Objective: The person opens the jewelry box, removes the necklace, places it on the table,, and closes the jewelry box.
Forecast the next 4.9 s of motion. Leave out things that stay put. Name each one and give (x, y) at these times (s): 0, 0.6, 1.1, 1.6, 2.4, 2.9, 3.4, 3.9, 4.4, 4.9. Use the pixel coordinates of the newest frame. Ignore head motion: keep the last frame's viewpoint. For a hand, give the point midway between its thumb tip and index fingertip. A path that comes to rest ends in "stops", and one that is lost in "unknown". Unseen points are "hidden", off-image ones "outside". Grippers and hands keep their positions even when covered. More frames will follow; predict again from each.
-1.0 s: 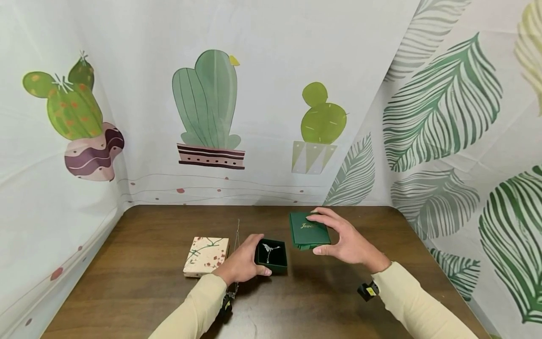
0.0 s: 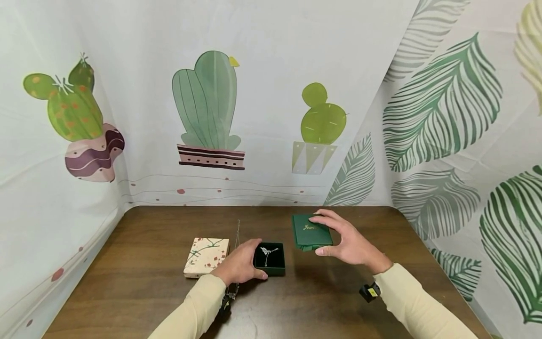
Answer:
green jewelry box lid: (312, 231) (315, 230) (317, 232) (318, 235) (319, 244) (317, 251) stops
right hand: (314, 236) (317, 236) (320, 240) (321, 243) (321, 250) (317, 256) stops

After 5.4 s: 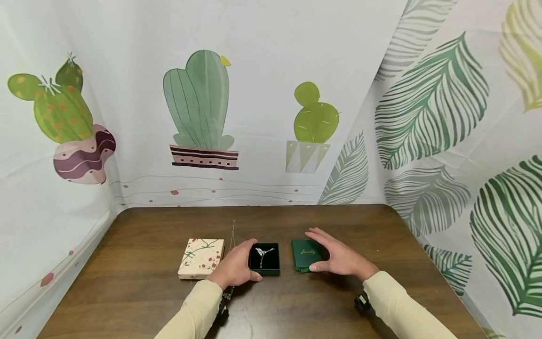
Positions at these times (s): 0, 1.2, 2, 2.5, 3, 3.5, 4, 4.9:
right hand: (309, 251) (291, 250) (272, 256) (265, 259) (261, 260) (263, 255) (264, 251) (266, 244)

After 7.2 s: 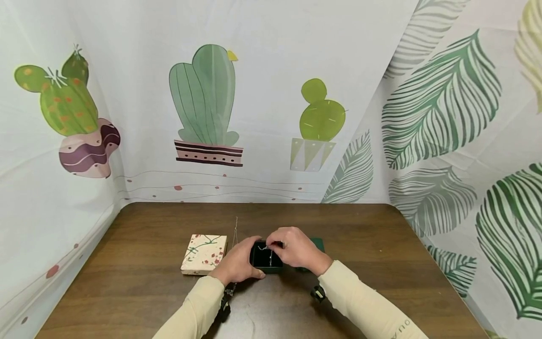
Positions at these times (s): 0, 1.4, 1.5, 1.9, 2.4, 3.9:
black velvet insert pad: (265, 255) (265, 255) (266, 254) (267, 250) (269, 246) (269, 244)
left hand: (265, 258) (264, 258) (264, 258) (266, 260) (265, 253) (265, 240)
right hand: (270, 249) (277, 247) (277, 247) (278, 242) (280, 238) (272, 245)

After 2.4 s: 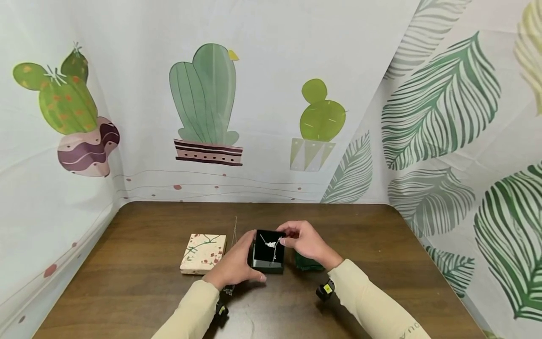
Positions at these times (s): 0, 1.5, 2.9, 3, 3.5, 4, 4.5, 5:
silver pendant necklace: (271, 244) (268, 240) (269, 233) (269, 231) (271, 227) (273, 221) (276, 218) (277, 215)
black velvet insert pad: (269, 246) (269, 245) (272, 245) (273, 246) (274, 247) (275, 250) (275, 252) (276, 255)
left hand: (264, 253) (264, 240) (267, 242) (267, 242) (267, 244) (267, 247) (268, 250) (269, 252)
right hand: (279, 238) (272, 245) (274, 233) (274, 231) (276, 227) (277, 221) (278, 214) (277, 209)

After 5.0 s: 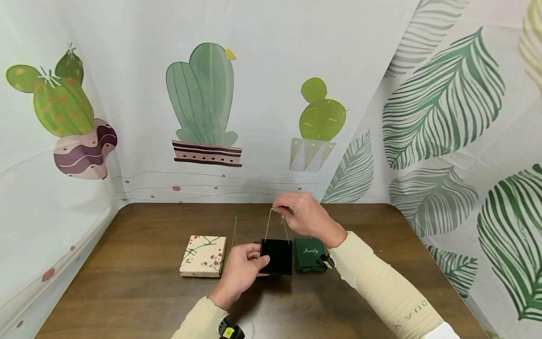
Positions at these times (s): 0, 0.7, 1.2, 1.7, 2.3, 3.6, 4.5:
silver pendant necklace: (277, 217) (283, 212) (285, 211) (287, 211) (296, 214) (294, 205) (295, 204)
black velvet insert pad: (276, 257) (283, 265) (284, 272) (285, 280) (287, 287) (269, 266) (262, 259)
left hand: (269, 254) (277, 263) (279, 271) (280, 278) (280, 284) (262, 265) (253, 256)
right hand: (277, 211) (283, 202) (285, 197) (287, 196) (291, 194) (305, 195) (301, 197)

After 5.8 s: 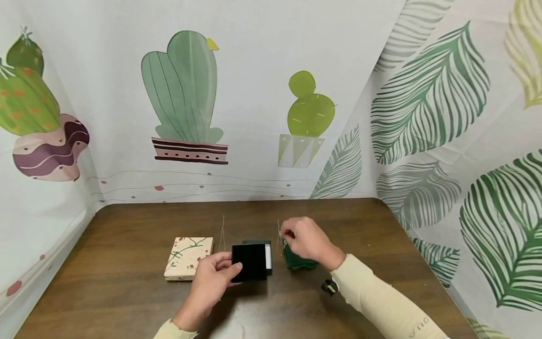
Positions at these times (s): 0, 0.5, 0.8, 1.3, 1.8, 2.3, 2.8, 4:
silver pendant necklace: (281, 236) (279, 252) (279, 258) (279, 264) (279, 269) (279, 278) stops
black velvet insert pad: (249, 263) (248, 266) (247, 265) (244, 263) (243, 261) (245, 261) (256, 266) (273, 257)
left hand: (240, 261) (241, 265) (239, 264) (235, 263) (234, 261) (236, 260) (250, 264) (247, 252)
right hand: (284, 237) (286, 273) (284, 285) (282, 292) (282, 298) (278, 293) (267, 269) (276, 259)

